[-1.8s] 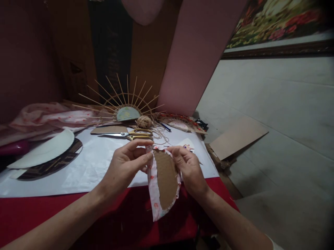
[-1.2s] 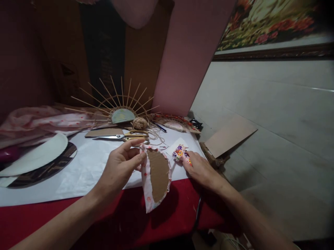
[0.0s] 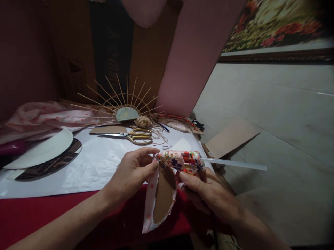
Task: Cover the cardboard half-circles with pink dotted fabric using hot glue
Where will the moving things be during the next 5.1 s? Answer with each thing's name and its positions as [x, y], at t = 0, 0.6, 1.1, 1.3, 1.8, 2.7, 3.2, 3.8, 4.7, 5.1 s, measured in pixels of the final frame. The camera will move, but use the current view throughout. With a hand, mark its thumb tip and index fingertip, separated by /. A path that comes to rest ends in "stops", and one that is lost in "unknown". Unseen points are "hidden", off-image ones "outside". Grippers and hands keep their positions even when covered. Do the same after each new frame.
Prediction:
cardboard half-circle with pink dotted fabric: [161, 195] [160, 196] [161, 197] [161, 197] [161, 198] [162, 201] [160, 201] [162, 202] [161, 198] [159, 197]
floral hot glue gun: [183, 162] [183, 161] [183, 160] [183, 160] [184, 161] [195, 159] [193, 158] [185, 161] [196, 170] [185, 189]
right hand: [179, 172]/[194, 195] [179, 172]/[197, 196] [180, 171]/[199, 200] [179, 171]/[199, 199] [180, 170]/[200, 200] [189, 170]/[187, 186] [189, 170]/[198, 193] [182, 172]/[200, 200] [195, 179]/[194, 187] [194, 198]/[187, 196]

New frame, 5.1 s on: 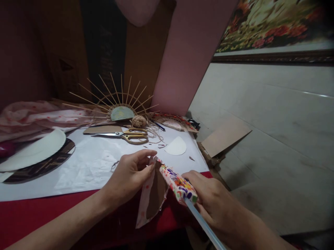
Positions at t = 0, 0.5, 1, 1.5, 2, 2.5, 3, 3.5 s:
cardboard half-circle with pink dotted fabric: [153, 194] [152, 195] [152, 196] [154, 197] [158, 203] stops
floral hot glue gun: [178, 185] [175, 189] [176, 194] [180, 191] [187, 174] [186, 172] [189, 172] [194, 169]
right hand: [187, 194]/[181, 192] [188, 196]/[176, 187] [187, 202]/[175, 188] [185, 197]/[181, 194] [185, 186]/[173, 182] [183, 182]/[172, 182] [189, 183]/[176, 170] [189, 182]/[176, 170]

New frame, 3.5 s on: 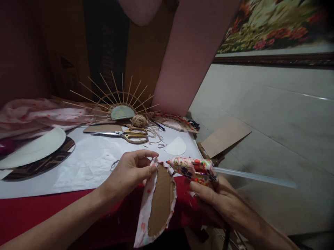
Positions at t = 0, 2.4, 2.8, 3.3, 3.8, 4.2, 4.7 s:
cardboard half-circle with pink dotted fabric: [157, 202] [155, 192] [153, 184] [155, 185] [155, 185] [155, 182] [155, 176]
floral hot glue gun: [194, 169] [196, 149] [178, 151] stops
left hand: [163, 165]/[160, 158] [157, 157]/[154, 150] [153, 153]/[150, 145] [155, 154]/[153, 146] [156, 154]/[153, 145] [152, 150]/[151, 143] [151, 150]/[148, 141]
right hand: [189, 182]/[176, 170] [194, 161]/[190, 161] [179, 155]/[181, 150] [169, 144]/[164, 149] [171, 146]/[169, 143] [171, 144]/[160, 156] [164, 151]/[164, 166]

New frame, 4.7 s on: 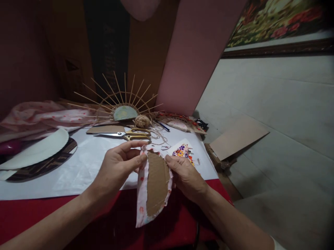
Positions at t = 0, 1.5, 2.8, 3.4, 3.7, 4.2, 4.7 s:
cardboard half-circle with pink dotted fabric: [154, 185] [160, 188] [161, 186] [161, 194] stops
left hand: [150, 154]/[148, 144] [148, 150]/[148, 160] [150, 151]/[150, 158] [153, 157]/[150, 168] [155, 161]/[152, 167] [156, 157]/[151, 169] [154, 162]/[153, 169]
right hand: [166, 155]/[166, 172] [157, 174]/[157, 169] [159, 170]/[157, 166] [156, 177]/[157, 176] [157, 177]/[158, 176] [155, 178]/[157, 177] [155, 180]/[157, 178]

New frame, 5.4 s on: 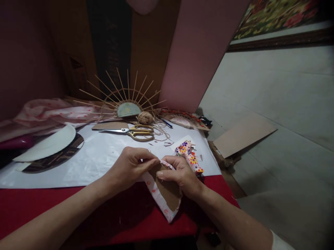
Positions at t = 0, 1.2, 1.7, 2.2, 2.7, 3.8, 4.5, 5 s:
cardboard half-circle with pink dotted fabric: [165, 188] [163, 162] [155, 152] [158, 178] [156, 191] [155, 204] stops
floral hot glue gun: [187, 151] [187, 151] [187, 149] [201, 141] [191, 165] [184, 188] stops
left hand: [160, 160]/[161, 165] [154, 143]/[154, 153] [148, 141]/[148, 136] [153, 148]/[153, 144] [156, 156]/[156, 152] [160, 167]/[160, 162] stops
right hand: [159, 176]/[160, 172] [168, 158]/[166, 147] [188, 155]/[192, 148] [197, 153]/[200, 142] [185, 177]/[178, 173] [190, 194]/[187, 188] stops

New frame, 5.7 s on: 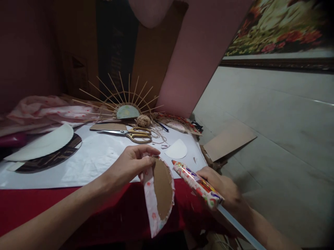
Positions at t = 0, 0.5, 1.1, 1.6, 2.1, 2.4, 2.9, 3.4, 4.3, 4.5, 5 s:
cardboard half-circle with pink dotted fabric: [159, 192] [160, 187] [160, 188] [161, 189] [161, 189] [161, 190] [162, 190] [159, 182] [159, 193] [159, 192] [156, 179]
floral hot glue gun: [198, 185] [200, 188] [193, 191] [192, 189] [193, 191] [193, 189] [223, 180] [180, 155] [185, 151] stops
left hand: [159, 159]/[160, 155] [158, 157]/[159, 152] [160, 159]/[162, 153] [162, 160]/[164, 155] [161, 161]/[164, 154] [161, 160]/[164, 154] [161, 158]/[163, 153] [154, 150]/[156, 145] [160, 160]/[163, 145] [160, 161]/[162, 147] [156, 151]/[155, 141]
right hand: [201, 195]/[193, 182] [201, 200]/[195, 187] [196, 200]/[190, 191] [196, 201]/[190, 191] [197, 202]/[190, 191] [196, 201]/[191, 189] [209, 179]/[207, 170] [181, 157]/[182, 155] [156, 155]/[163, 163] [160, 150]/[161, 164] [163, 145]/[163, 160]

